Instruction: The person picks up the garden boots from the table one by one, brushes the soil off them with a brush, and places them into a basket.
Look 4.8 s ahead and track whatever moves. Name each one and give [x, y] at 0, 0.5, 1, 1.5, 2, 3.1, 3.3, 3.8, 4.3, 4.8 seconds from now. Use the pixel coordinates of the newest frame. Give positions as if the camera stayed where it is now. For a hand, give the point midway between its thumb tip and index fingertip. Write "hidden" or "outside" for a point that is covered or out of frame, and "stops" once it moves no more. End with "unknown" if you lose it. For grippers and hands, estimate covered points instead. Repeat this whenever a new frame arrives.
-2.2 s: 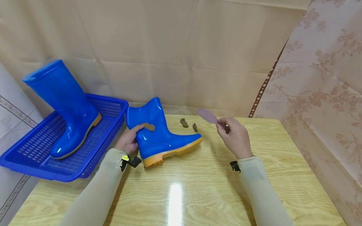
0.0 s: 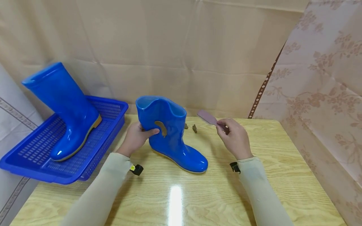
blue rubber boot with yellow sole: [167, 137] [170, 126] [171, 127] [169, 123] [172, 124] [171, 123] stops
pink long-handled brush: [214, 121] [214, 122] [213, 123] [214, 123] [213, 122] [195, 115] [186, 121] [182, 124] stops
brown clump of soil: [162, 127] [164, 123] [165, 123] [164, 119] [164, 123] [151, 120] stops
left hand: [158, 125] [160, 125] [152, 123] [152, 125] [153, 123] [148, 118] [148, 117] [149, 117] [151, 117] [152, 117]
right hand: [218, 126] [218, 126] [216, 127] [218, 126] [217, 124] [202, 121] [194, 126] [188, 128] stops

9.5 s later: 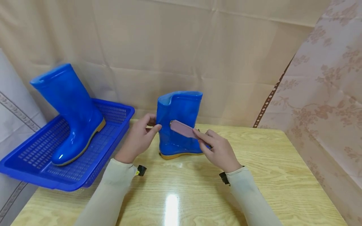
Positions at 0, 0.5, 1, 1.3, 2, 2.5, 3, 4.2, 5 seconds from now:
left hand: [160, 122] [160, 122] [160, 121] [160, 121] [161, 122] [161, 122] [160, 121] [164, 128] [161, 131]

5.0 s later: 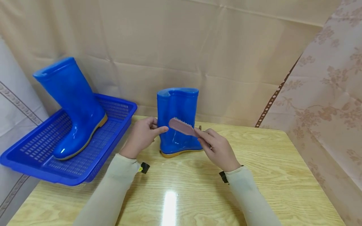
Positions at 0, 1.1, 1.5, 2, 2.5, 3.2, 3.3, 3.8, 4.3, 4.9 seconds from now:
pink long-handled brush: [190, 131] [198, 135] [194, 130] [197, 134] [194, 128] [198, 132] [198, 131] [195, 132] [199, 136] [200, 140]
brown clump of soil: hidden [178, 122] [179, 127] [178, 123] [179, 127] [177, 126] [178, 127] [178, 128] [178, 130] [180, 133]
right hand: [198, 135] [203, 136] [200, 134] [202, 136] [200, 132] [202, 134] [203, 133] [200, 135] [202, 138] [204, 142]

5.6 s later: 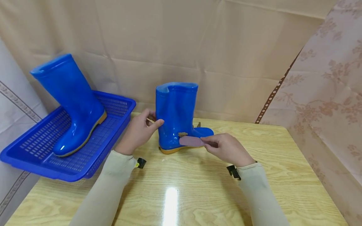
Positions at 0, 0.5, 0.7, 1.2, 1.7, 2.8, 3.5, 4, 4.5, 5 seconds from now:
pink long-handled brush: [200, 143] [201, 138] [199, 134] [196, 134] [202, 143] [204, 132] [216, 111] stops
brown clump of soil: [183, 134] [183, 129] [183, 130] [184, 132] [185, 135] [181, 172] stops
right hand: [203, 144] [204, 140] [203, 137] [200, 136] [205, 144] [210, 135] [220, 127] stops

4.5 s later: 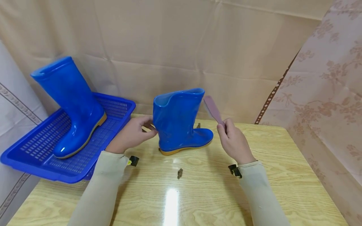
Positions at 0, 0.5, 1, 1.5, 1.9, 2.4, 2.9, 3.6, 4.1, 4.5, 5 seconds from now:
blue rubber boot with yellow sole: [179, 124] [178, 124] [179, 122] [179, 124] [178, 124] [185, 122] [189, 111] [183, 115] [183, 122] stops
pink long-handled brush: [215, 113] [215, 113] [216, 112] [213, 113] [214, 114] [219, 111] [223, 109] [223, 109] [215, 113] [216, 112] [193, 147]
left hand: [160, 127] [161, 126] [162, 124] [163, 133] [165, 140] [166, 140] [166, 133] [170, 137] [170, 140] [167, 134] [164, 127]
right hand: [220, 128] [221, 127] [221, 127] [220, 129] [220, 128] [224, 126] [227, 123] [227, 124] [221, 128] [224, 127] [206, 151]

